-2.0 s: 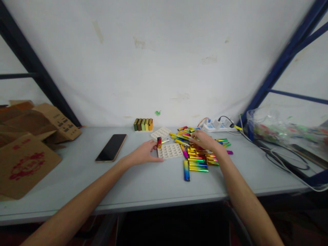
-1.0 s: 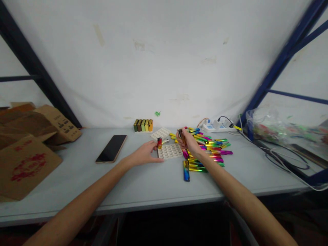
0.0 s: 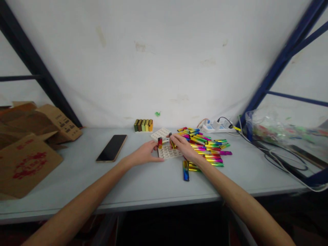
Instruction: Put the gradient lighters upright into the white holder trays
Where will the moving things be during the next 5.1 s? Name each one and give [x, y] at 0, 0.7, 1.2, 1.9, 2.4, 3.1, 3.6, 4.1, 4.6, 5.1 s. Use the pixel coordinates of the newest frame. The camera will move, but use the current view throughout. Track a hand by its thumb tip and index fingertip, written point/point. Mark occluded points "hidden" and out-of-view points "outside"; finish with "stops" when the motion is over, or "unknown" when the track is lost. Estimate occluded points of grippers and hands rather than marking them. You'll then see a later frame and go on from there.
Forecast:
orange-gold gradient lighter: [172, 141] [162, 146] [161, 146] [161, 143] stops
red-gold gradient lighter: hidden hidden hidden [195, 137] [189, 128] [185, 134] [187, 130] [185, 131] [167, 144] [162, 147]
right hand: [171, 137]/[170, 143] [162, 143]/[164, 146] [161, 147]/[164, 145] [194, 139]/[195, 139] [186, 128]/[185, 130] [183, 130]/[180, 136] [183, 128]/[190, 139] [182, 130]/[188, 138] [166, 142]/[170, 147] [162, 148]/[164, 147]

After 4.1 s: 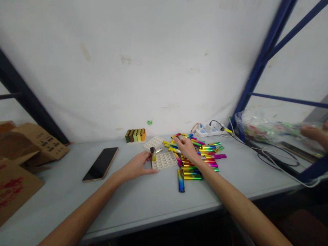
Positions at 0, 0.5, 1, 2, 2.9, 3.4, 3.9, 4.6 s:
red-gold gradient lighter: [177, 138] [160, 153] [155, 157] stops
blue-gold gradient lighter: hidden hidden [189, 137] [189, 135] [185, 132] [172, 145] [170, 146] [169, 150]
right hand: [173, 138]/[181, 145] [158, 152]/[163, 156] [154, 158]/[158, 157] [192, 138]/[189, 133] [187, 135]/[184, 132] [169, 140]/[174, 146] [169, 139]/[171, 149] [167, 141]/[169, 153]

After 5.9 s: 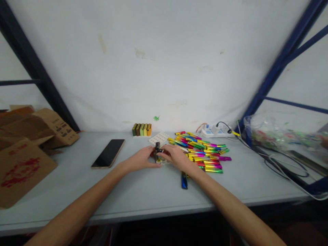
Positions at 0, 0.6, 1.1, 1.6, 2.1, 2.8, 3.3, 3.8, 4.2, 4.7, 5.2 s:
red gradient lighter: [180, 133] [181, 132] [180, 133] [184, 137] [184, 135] [176, 140] [176, 146] [173, 145] [166, 154] [159, 158] [159, 156]
right hand: [158, 154]/[161, 154] [181, 133]/[181, 132] [181, 134]/[182, 133] [186, 137]/[187, 139] [183, 133]/[183, 134] [173, 136]/[173, 139] [174, 136]/[177, 150] [172, 137]/[167, 146] [163, 149]/[168, 154] [158, 158]/[162, 158] [179, 140]/[183, 144]

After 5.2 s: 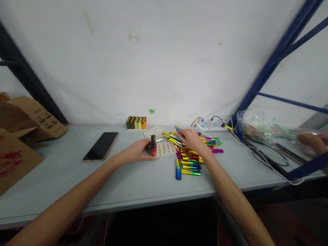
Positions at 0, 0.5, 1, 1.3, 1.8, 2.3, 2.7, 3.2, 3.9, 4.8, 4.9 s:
magenta-gold gradient lighter: [217, 151] [217, 151] [217, 151] [212, 144] [194, 127] [169, 136] [173, 138] [173, 137] [164, 139] [158, 141] [158, 141]
right hand: [174, 134]/[178, 138] [210, 145]/[209, 144] [213, 151]/[212, 151] [214, 143]/[212, 142] [193, 118]/[191, 114] [166, 137]/[167, 140] [168, 134]/[173, 143] [169, 137]/[174, 144] [163, 139]/[167, 144] [166, 139]/[166, 136] [178, 133]/[177, 133]

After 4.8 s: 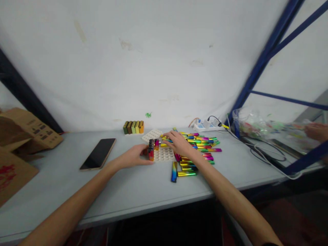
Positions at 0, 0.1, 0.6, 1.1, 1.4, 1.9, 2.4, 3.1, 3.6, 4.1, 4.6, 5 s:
magenta-gold gradient lighter: hidden hidden hidden [202, 139] [201, 136] [169, 144] [172, 142] [173, 142] [172, 142] [165, 146] [157, 148] [157, 148]
right hand: [164, 142]/[164, 139] [176, 136]/[175, 135] [202, 133]/[201, 131] [204, 140]/[202, 139] [202, 137]/[201, 137] [172, 142]/[172, 143] [169, 140]/[170, 143] [168, 141]/[175, 148] [166, 140]/[172, 146] [163, 144]/[168, 149] [157, 148]/[161, 149] [162, 146]/[166, 147]

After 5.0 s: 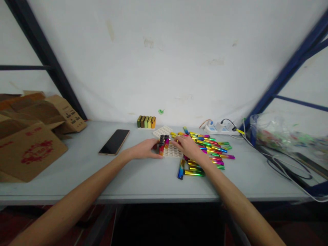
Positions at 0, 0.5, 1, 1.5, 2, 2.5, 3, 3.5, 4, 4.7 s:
blue-gold gradient lighter: [186, 131] [186, 131] [189, 132] [191, 130] [187, 139] [184, 138] [184, 138] [183, 138] [174, 142] [167, 144]
right hand: [172, 142]/[175, 144] [188, 134]/[185, 130] [189, 133]/[190, 135] [189, 131]/[191, 129] [186, 128]/[187, 136] [185, 129]/[179, 136] [180, 133]/[184, 143] [177, 136]/[180, 143] [172, 141]/[177, 146] [166, 148]/[171, 148]

